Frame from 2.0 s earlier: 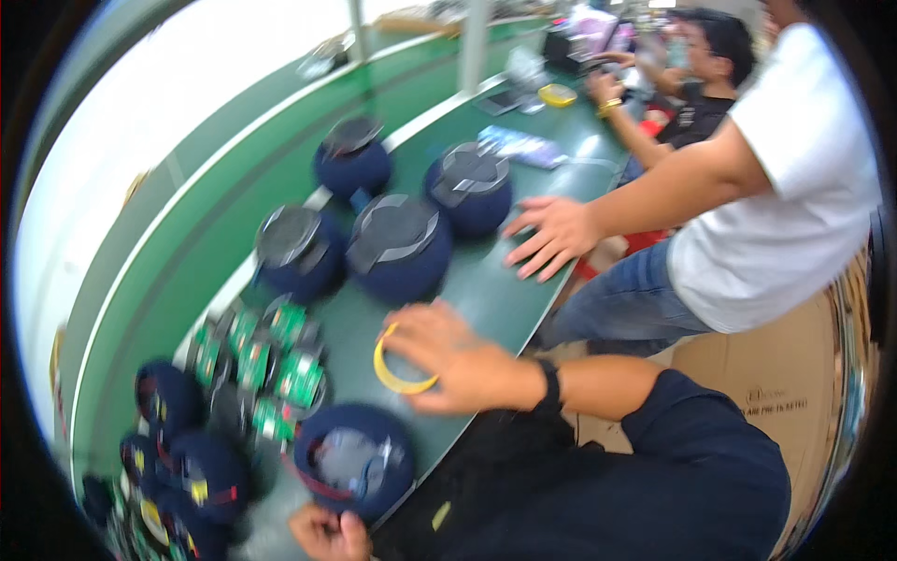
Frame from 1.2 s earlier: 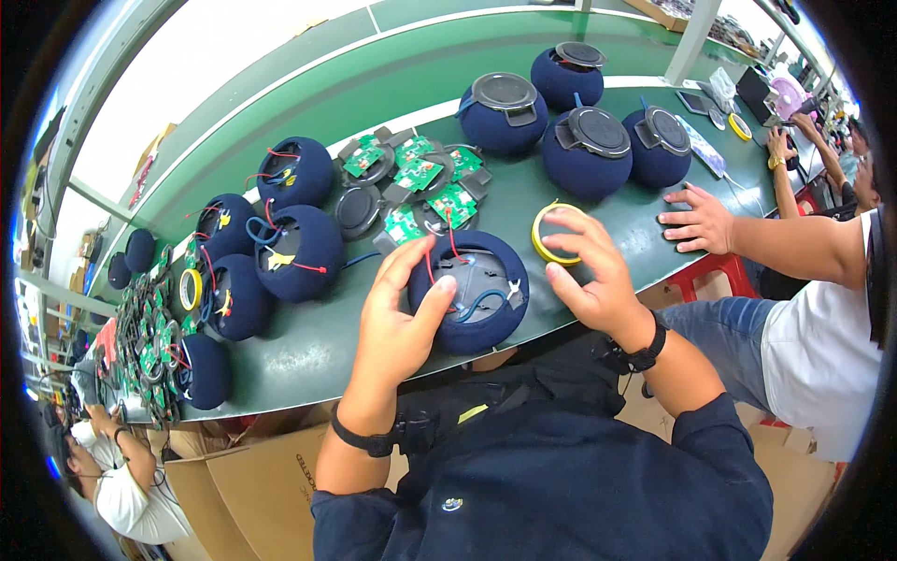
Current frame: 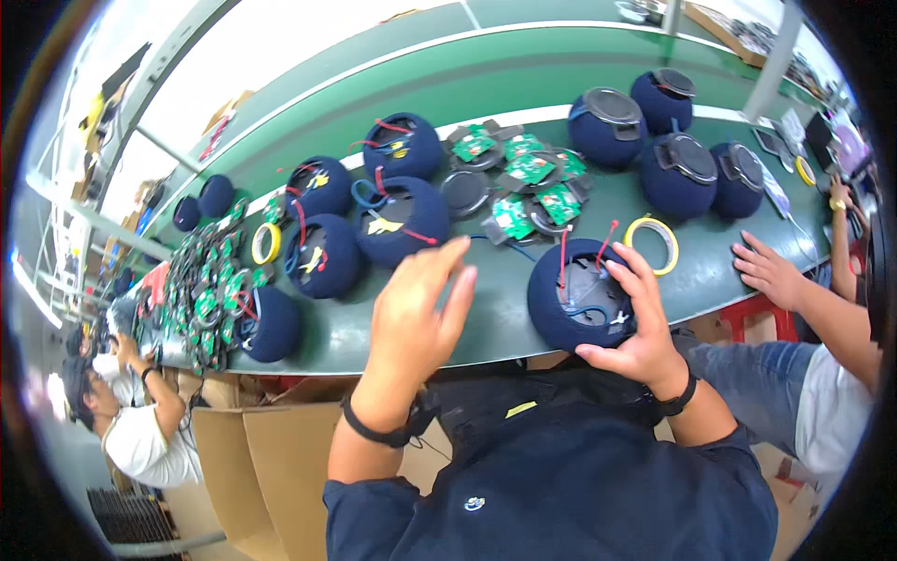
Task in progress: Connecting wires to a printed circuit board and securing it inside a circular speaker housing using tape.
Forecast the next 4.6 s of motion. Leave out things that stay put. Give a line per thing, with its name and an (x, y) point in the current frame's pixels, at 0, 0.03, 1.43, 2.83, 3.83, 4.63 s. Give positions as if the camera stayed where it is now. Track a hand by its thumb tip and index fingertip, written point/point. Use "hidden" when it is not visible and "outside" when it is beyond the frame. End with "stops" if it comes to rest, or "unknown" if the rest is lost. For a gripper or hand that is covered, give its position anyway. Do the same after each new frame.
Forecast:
black round cover with green circuit board: (531, 170) (531, 170) (453, 305) (469, 310) (469, 310) (420, 322)
left hand: (466, 275)/(464, 243) (479, 255)/(475, 223) (434, 314)/(415, 292) (495, 254)/(493, 256) (490, 302)/(483, 262) (418, 338)/(375, 296)
right hand: (581, 351)/(611, 263) (582, 351)/(613, 263) (590, 354)/(613, 268) (570, 354)/(606, 271) (583, 270)/(568, 237) (599, 280)/(593, 264)

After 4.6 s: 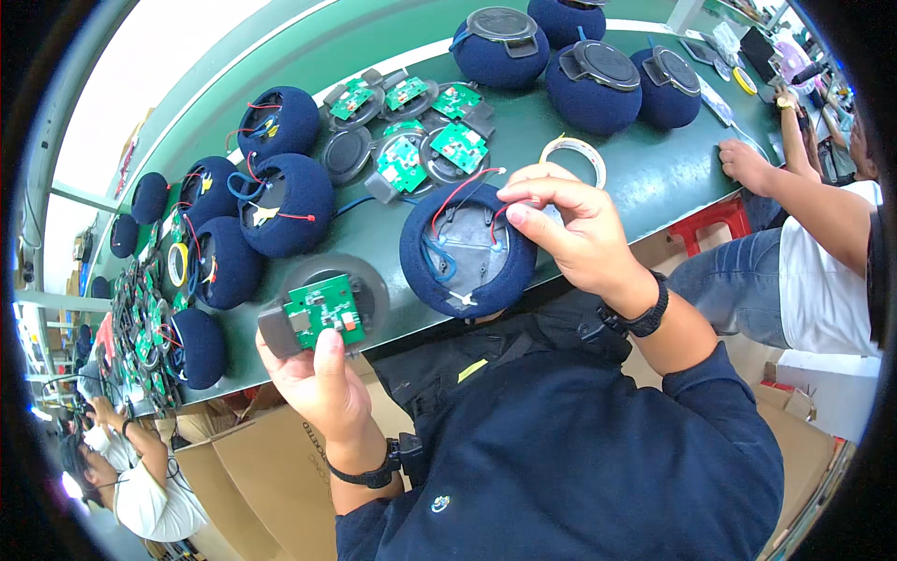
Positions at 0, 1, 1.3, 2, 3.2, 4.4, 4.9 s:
black round cover with green circuit board: (327, 309) (390, 259) (388, 263) (410, 260) (412, 253) (430, 247) (434, 255)
left hand: (323, 330)/(270, 295) (398, 293)/(333, 249) (380, 293)/(340, 270) (412, 297)/(368, 290) (422, 293)/(376, 287) (436, 283)/(394, 265) (438, 287)/(397, 273)
right hand: (513, 220)/(502, 204) (496, 238)/(483, 219) (491, 259)/(490, 245) (504, 249)/(498, 226) (475, 282)/(484, 267) (494, 267)/(500, 250) (494, 277)/(503, 255)

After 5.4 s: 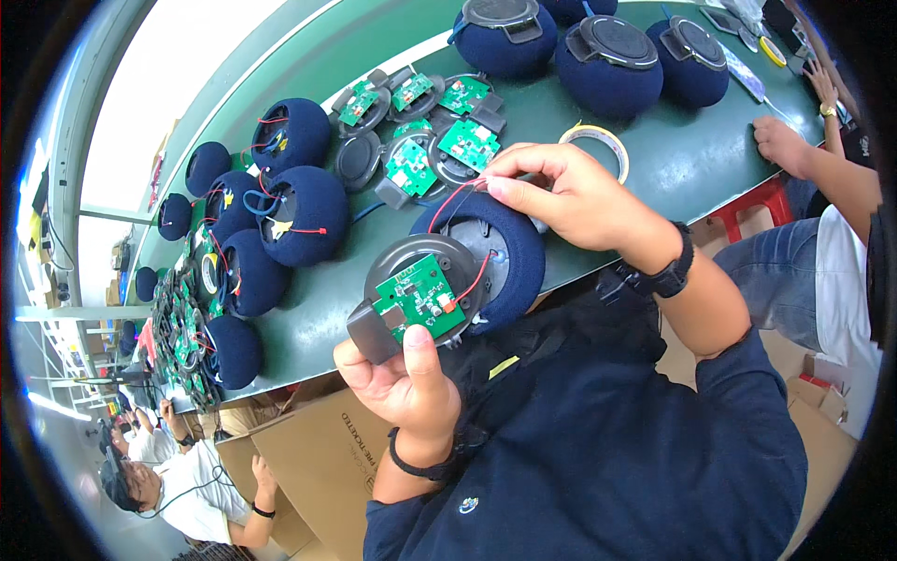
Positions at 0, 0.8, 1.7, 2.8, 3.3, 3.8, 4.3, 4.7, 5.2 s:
navy round speaker housing with wires: (493, 259) (493, 259) (493, 259) (493, 259) (493, 259) (493, 259) (447, 271) (437, 301) (437, 301)
black round cover with green circuit board: (419, 295) (419, 302) (423, 291) (431, 285) (425, 285) (515, 184) (482, 173) (423, 206) (437, 198)
left hand: (418, 338)/(378, 321) (423, 344)/(381, 326) (428, 336)/(386, 314) (435, 326)/(398, 311) (418, 329)/(384, 314) (477, 325)/(435, 303) (424, 282)/(419, 272) (369, 233)/(356, 174) (375, 185)/(394, 125)
right hand: (493, 189)/(479, 185) (460, 257)/(433, 244) (478, 292)/(471, 276) (473, 287)/(488, 248) (488, 282)/(467, 242) (528, 210)/(521, 154) (495, 206)/(490, 156) (475, 227)/(485, 184) (480, 193)/(466, 144)

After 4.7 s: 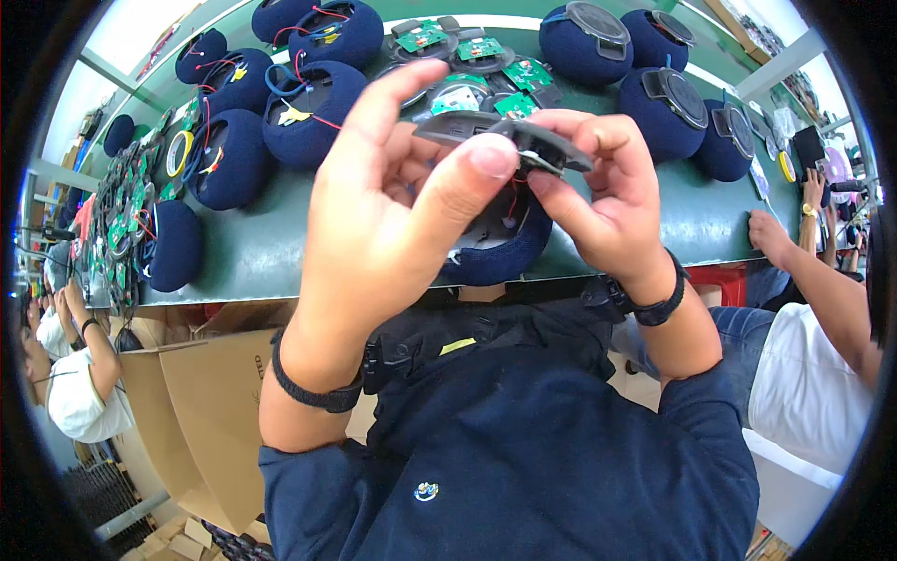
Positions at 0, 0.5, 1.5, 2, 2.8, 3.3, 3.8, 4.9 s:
black round cover with green circuit board: (507, 139) (511, 142) (544, 133) (526, 131) (528, 175) (535, 163) (515, 160) (539, 124)
left hand: (483, 127)/(450, 78) (470, 96)/(500, 58) (457, 196)/(446, 183) (547, 193)/(484, 93) (532, 122)/(530, 100) (545, 223)/(518, 129) (484, 196)/(557, 135) (562, 198)/(538, 55)
right hand: (530, 186)/(561, 150) (557, 154)/(555, 109) (618, 122)/(538, 116) (556, 229)/(523, 202) (519, 195)/(525, 130) (513, 196)/(553, 94) (538, 186)/(543, 88) (510, 182)/(554, 110)

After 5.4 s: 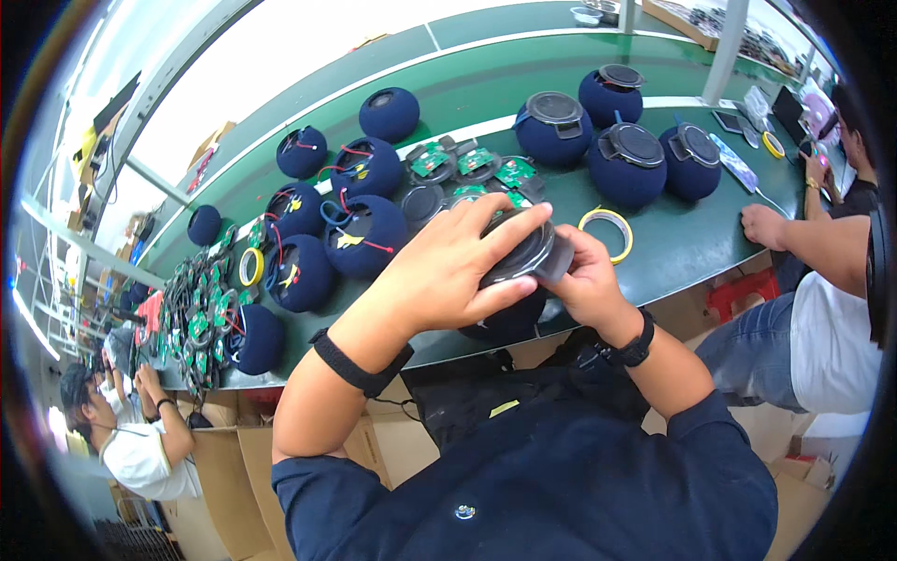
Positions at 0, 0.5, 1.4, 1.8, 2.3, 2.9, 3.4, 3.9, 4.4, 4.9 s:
black round cover with green circuit board: (521, 250) (509, 247) (483, 240) (486, 228) (478, 230) (502, 225) (481, 236) (478, 243) (467, 229) (483, 219)
left hand: (523, 288)/(536, 210) (498, 280)/(512, 200) (488, 291)/(483, 187) (501, 254)/(485, 197) (462, 273)/(508, 185) (476, 263)/(487, 186) (484, 282)/(502, 192) (437, 271)/(500, 208) (428, 205)/(406, 224) (500, 256)/(461, 180)
right hand: (531, 273)/(530, 237) (505, 281)/(514, 222) (496, 263)/(509, 213) (492, 262)/(506, 232) (500, 243)/(489, 217) (486, 250)/(492, 203) (513, 260)/(501, 203) (486, 232)/(471, 198) (483, 215)/(490, 187) (503, 223)/(500, 244)

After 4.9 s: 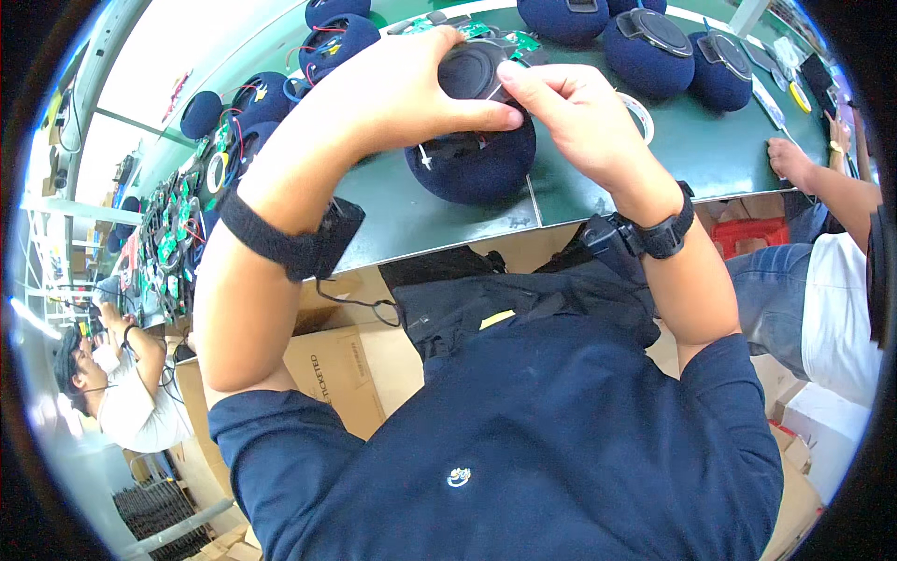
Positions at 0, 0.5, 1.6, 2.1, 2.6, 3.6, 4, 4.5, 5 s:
black round cover with green circuit board: (476, 77) (463, 105) (443, 82) (438, 87) (435, 87) (461, 78) (469, 81) (474, 78) (479, 96)
left hand: (498, 121)/(451, 40) (420, 119)/(509, 54) (412, 72)/(421, 71) (389, 105)/(401, 75) (388, 111)/(390, 76) (403, 123)/(411, 87) (430, 126)/(435, 110) (428, 68)/(433, 75) (446, 78)/(460, 85)
right hand: (502, 78)/(498, 109) (510, 114)/(471, 37) (490, 128)/(506, 47) (485, 91)/(474, 69) (473, 89)/(452, 72) (481, 95)/(465, 61) (480, 111)/(478, 53) (494, 100)/(487, 53) (499, 132)/(486, 63)

